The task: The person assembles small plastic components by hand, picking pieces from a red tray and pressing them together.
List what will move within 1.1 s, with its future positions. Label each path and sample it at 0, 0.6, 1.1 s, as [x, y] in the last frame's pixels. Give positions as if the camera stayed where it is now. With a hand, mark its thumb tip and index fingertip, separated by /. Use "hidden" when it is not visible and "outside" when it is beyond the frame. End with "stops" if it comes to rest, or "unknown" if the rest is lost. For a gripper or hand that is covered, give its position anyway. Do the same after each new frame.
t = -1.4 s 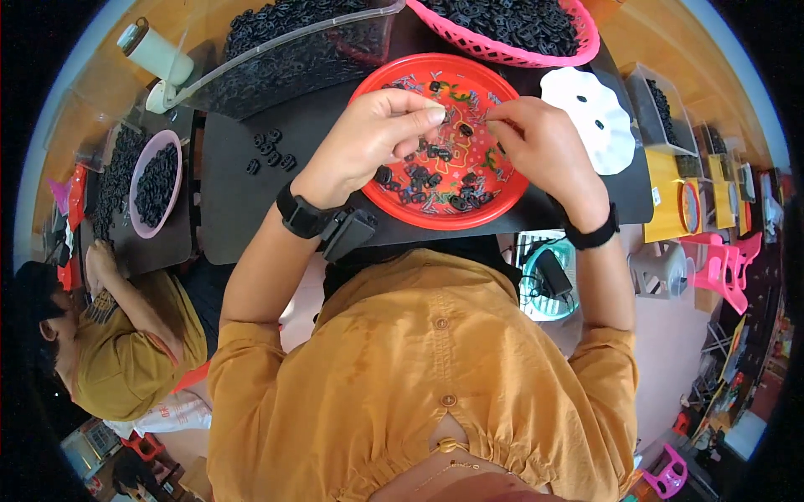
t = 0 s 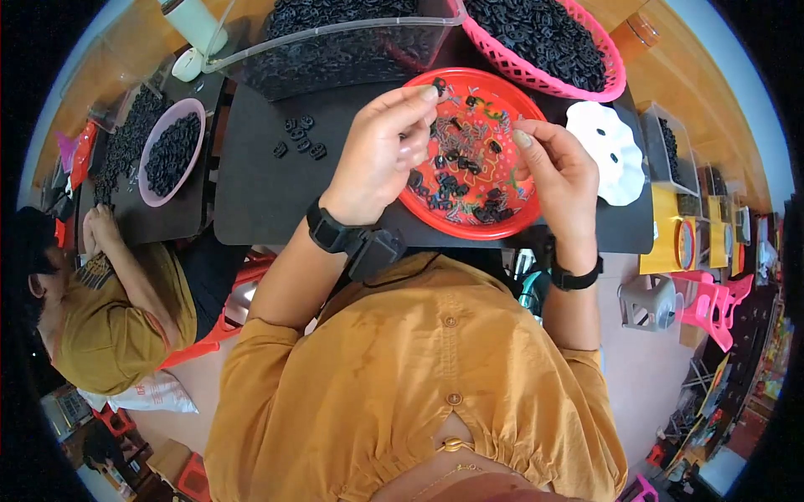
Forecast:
small black plastic piece: [440, 87] [432, 126] [447, 132]
left hand: [426, 95]/[441, 99] [422, 135]/[431, 136] [437, 140]/[444, 140]
right hand: [522, 138]/[518, 131] [510, 181]/[506, 177] [478, 168]/[476, 165]

